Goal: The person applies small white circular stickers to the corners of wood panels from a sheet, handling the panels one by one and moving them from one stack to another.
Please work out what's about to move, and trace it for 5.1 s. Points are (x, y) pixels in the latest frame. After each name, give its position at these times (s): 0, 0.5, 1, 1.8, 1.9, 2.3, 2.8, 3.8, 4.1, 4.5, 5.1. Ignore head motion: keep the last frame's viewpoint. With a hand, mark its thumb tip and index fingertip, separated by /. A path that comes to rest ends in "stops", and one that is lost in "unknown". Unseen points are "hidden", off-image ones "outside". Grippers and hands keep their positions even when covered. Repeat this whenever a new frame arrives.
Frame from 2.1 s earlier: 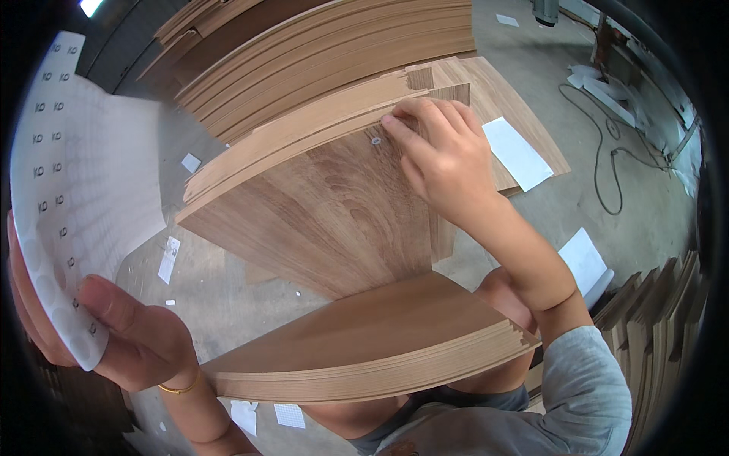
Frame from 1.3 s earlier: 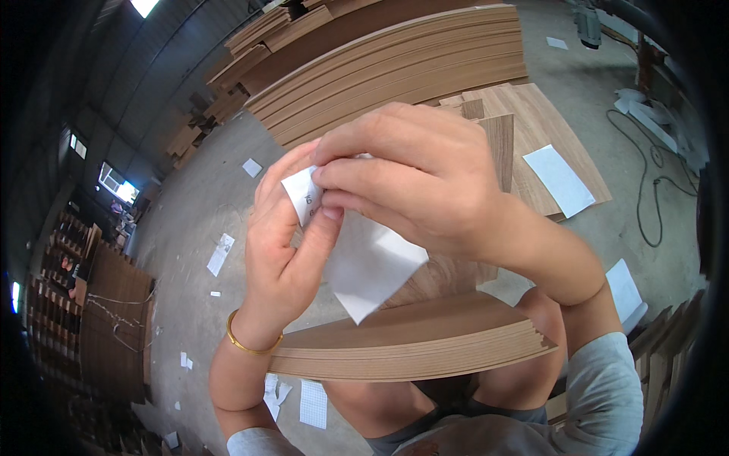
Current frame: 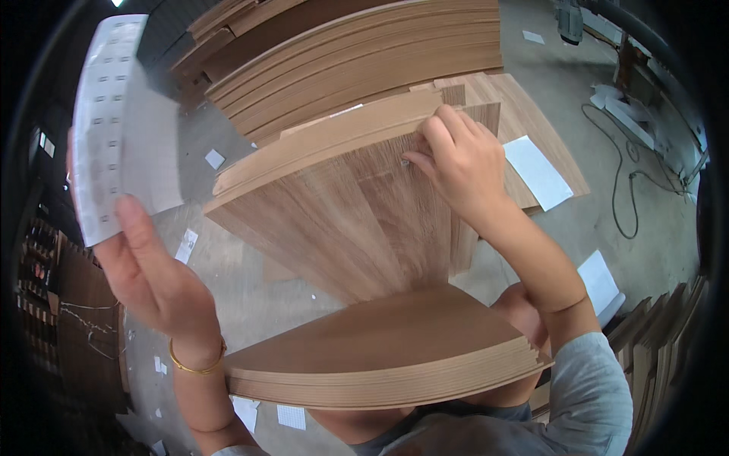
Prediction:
white sticker sheet: (123, 137) (157, 120) (297, 191) (173, 133) (162, 140) (142, 142) (224, 147) (344, 269) (357, 269) (348, 272) (191, 198)
wood-grain panel: (353, 217) (343, 229) (383, 333) (383, 333) (383, 333) (383, 333) (383, 333) hidden hidden hidden hidden
wood-grain panel: hidden (358, 212) (358, 212) (358, 212) (358, 212) (347, 222) (343, 298) (407, 338) stops
wood-grain panel: hidden hidden hidden hidden hidden hidden (346, 181) (346, 181) (346, 181) (346, 181) (354, 217)
left hand: (112, 209)/(95, 166) (123, 192)/(94, 145) (323, 210)/(334, 183) (151, 188)/(136, 138) (135, 199)/(116, 147) (123, 247)/(73, 185) (158, 213)/(153, 169) (350, 238)/(351, 216) (347, 230)/(346, 217) (337, 231)/(335, 215) (149, 191)/(140, 166)
right hand: (423, 154)/(427, 141) (426, 167)/(422, 152) (350, 215)/(356, 195) (420, 153)/(428, 152) (425, 146)/(430, 140) (417, 157)/(409, 138) (455, 266)/(454, 254) (389, 227)/(384, 200) (381, 224)/(384, 215) (382, 218)/(389, 211) (423, 149)/(419, 130)

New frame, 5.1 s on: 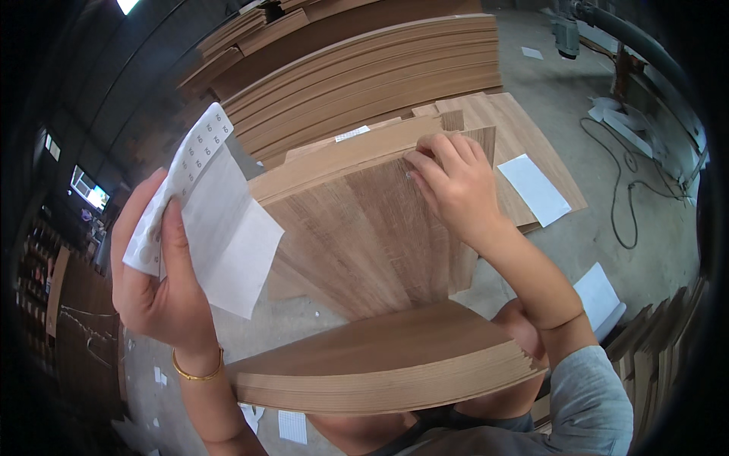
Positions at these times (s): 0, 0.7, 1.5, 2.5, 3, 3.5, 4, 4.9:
white sticker sheet: (211, 217) (199, 206) (355, 283) (221, 201) (199, 216) (272, 239) (356, 281) (231, 227)
wood-grain panel: (359, 237) (350, 273) (380, 344) (380, 344) (380, 344) hidden hidden hidden
wood-grain panel: hidden (350, 203) (350, 203) (350, 203) (358, 238) (377, 344) stops
left hand: (171, 208)/(162, 184) (173, 233)/(154, 212) (344, 255)/(341, 234) (199, 212)/(188, 190) (169, 213)/(161, 187) (248, 257)/(239, 233) (332, 257)/(332, 235) (185, 222)/(177, 194)
right hand: (422, 172)/(419, 155) (433, 226)/(443, 209) (384, 259)/(385, 212) (428, 170)/(437, 167) (424, 185)/(425, 163) (441, 307)/(444, 274) (386, 251)/(392, 231) (422, 165)/(425, 151)

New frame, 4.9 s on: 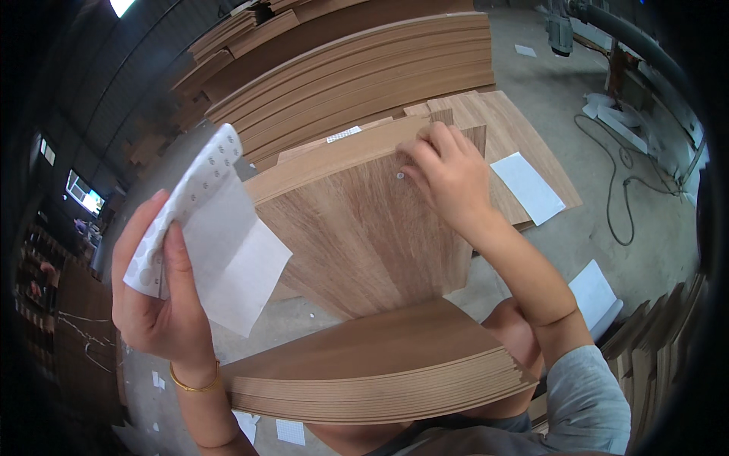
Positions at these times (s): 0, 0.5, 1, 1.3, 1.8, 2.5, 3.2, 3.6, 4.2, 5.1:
white sticker sheet: (216, 234) (179, 227) (136, 233) (239, 207) (303, 248) (351, 276) (354, 274) (342, 280) (303, 261) (193, 212)
wood-grain panel: (359, 234) (347, 244) (338, 259) (343, 313) hidden hidden (387, 344) stops
wood-grain panel: hidden hidden (302, 257) (302, 257) (302, 257) (302, 257) (302, 257) (302, 257) (302, 257) (372, 233)
left hand: (171, 229)/(163, 202) (141, 235)/(132, 214) (87, 274)/(66, 252) (238, 223)/(225, 214) (360, 273)/(355, 272) (361, 235)/(358, 223) (353, 236)/(348, 233) (333, 245)/(330, 234) (287, 227)/(281, 220) (136, 228)/(123, 202)
right hand: (413, 165)/(415, 151) (415, 176)/(418, 165) (415, 206)/(420, 186) (456, 283)/(452, 252) (399, 198)/(395, 180) (401, 233)/(393, 192) (386, 232)/(387, 198) (377, 238)/(379, 227) (401, 168)/(409, 169) (424, 162)/(432, 155)

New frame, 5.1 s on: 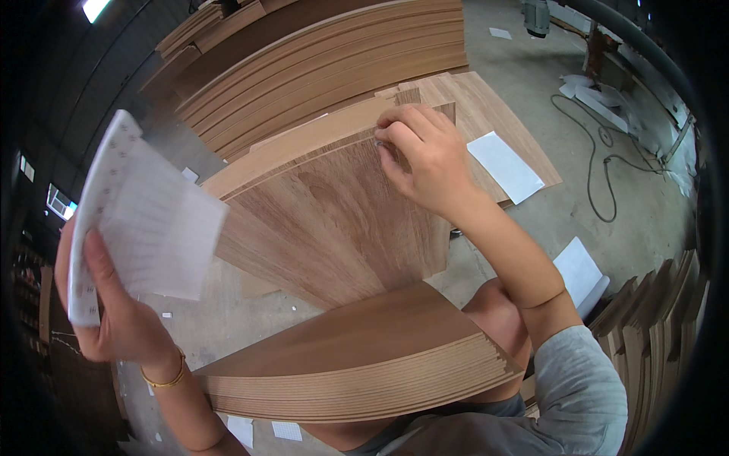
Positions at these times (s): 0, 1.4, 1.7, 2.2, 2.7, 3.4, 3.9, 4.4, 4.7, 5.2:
white sticker sheet: (146, 217) (266, 264) (229, 250) (150, 234) (147, 229) (126, 233) (112, 244) (259, 255) (296, 266) (281, 265)
wood-grain panel: (336, 222) (352, 335) (352, 335) (352, 335) (352, 335) (352, 335) (352, 335) hidden hidden hidden
wood-grain panel: hidden (338, 225) (338, 225) (331, 217) (321, 222) (306, 226) (308, 241) (360, 335) stops
small round white sticker: hidden (352, 168) (362, 144) (365, 150) (369, 154) (367, 143) (382, 158) hidden hidden hidden
left hand: (92, 239)/(79, 214) (230, 218)/(226, 211) (188, 215)/(184, 201) (99, 239)/(91, 220) (114, 234)/(101, 215) (99, 226)/(86, 202) (90, 218)/(74, 199) (224, 235)/(211, 204) (265, 234)/(262, 218) (245, 223)/(242, 217)
right hand: (386, 144)/(393, 136) (354, 181)/(356, 173) (376, 136)/(391, 121) (418, 144)/(413, 118) (420, 142)/(414, 126) (413, 141)/(406, 121) (425, 143)/(431, 122) (444, 198)/(448, 172) (350, 226)/(346, 194) (354, 190)/(355, 188)

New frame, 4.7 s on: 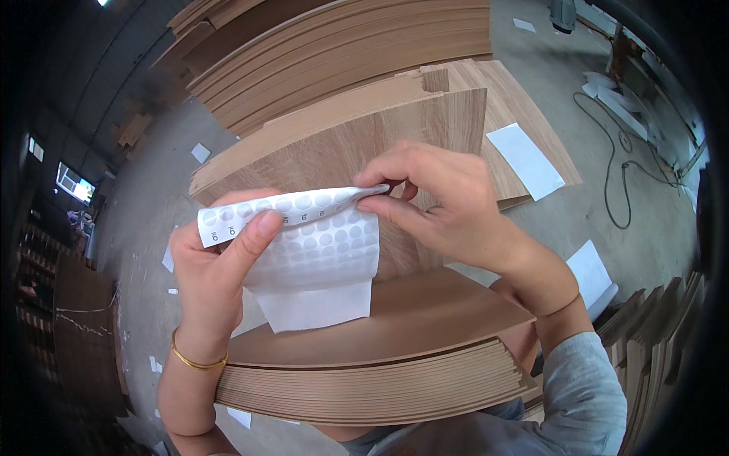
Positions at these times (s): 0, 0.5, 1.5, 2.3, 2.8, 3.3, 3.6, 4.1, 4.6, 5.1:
white sticker sheet: (310, 253) (293, 249) (178, 215) (163, 316) (211, 289) (215, 290) stops
stack of thin wood panels: (376, 393) (376, 393) (376, 393) (382, 360) (386, 357) (385, 359) (390, 361) stops
wood-grain panel: (347, 171) (347, 171) (357, 219) (382, 308) (397, 307) (396, 308) (396, 310) stops
small round white sticker: hidden (366, 172) (405, 152) hidden hidden hidden hidden hidden hidden hidden
left hand: (278, 216)/(275, 198) (256, 203)/(254, 196) (127, 183)/(122, 167) (148, 368)/(153, 354) (168, 346)/(168, 317) (170, 349)/(171, 320) (175, 353)/(170, 326) (178, 354)/(172, 326) (178, 354)/(170, 327) (181, 361)/(172, 329)
right hand: (371, 212)/(369, 178) (376, 174)/(377, 171) (432, 136)/(439, 131) (488, 374)/(520, 262) (481, 358)/(515, 347) (475, 410)/(516, 387) (482, 422)/(518, 361) (492, 398)/(509, 358) (520, 433)/(527, 361) (497, 422)/(514, 368)

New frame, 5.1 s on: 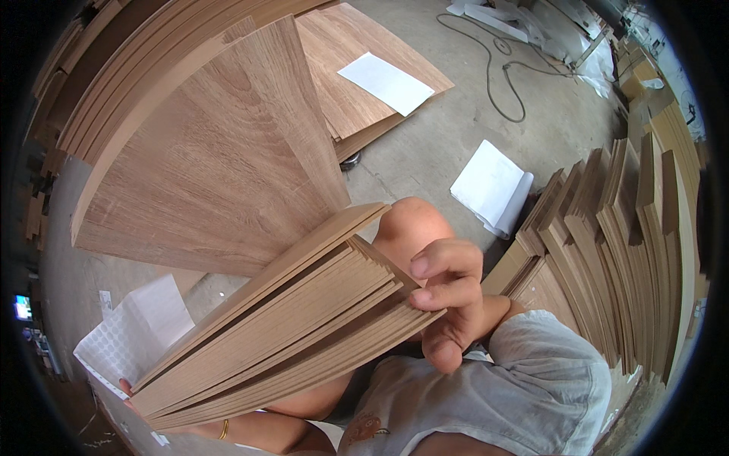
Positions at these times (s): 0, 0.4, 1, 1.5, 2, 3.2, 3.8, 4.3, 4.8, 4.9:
white sticker sheet: (134, 332) (133, 332) (134, 336) (134, 336) (135, 335) (134, 336) (141, 327) (130, 267) (113, 299) (109, 302)
stack of thin wood panels: (290, 331) (288, 330) (288, 332) (284, 336) (289, 333) (283, 335) (284, 342) (210, 258) (243, 272) (242, 272)
wood-grain panel: (273, 276) (271, 275) (276, 275) (270, 277) (275, 274) (270, 275) (268, 283) (190, 228) (197, 262) (193, 266)
left hand: (140, 413)/(119, 386) (142, 413)/(120, 386) (140, 411)/(121, 385) (144, 416)/(122, 390) (134, 406)/(122, 384) (139, 411)/(121, 386) (156, 403)/(124, 387) (113, 343)/(112, 318) (111, 348)/(107, 333) (114, 339)/(110, 329)
right hand: (434, 354)/(418, 288) (444, 353)/(418, 293) (423, 358)/(406, 291) (411, 359)/(410, 289) (411, 346)/(405, 283) (401, 326)/(410, 267) (405, 304)/(371, 178) (297, 239)/(310, 128) (402, 175)/(396, 124) (414, 181)/(404, 134)

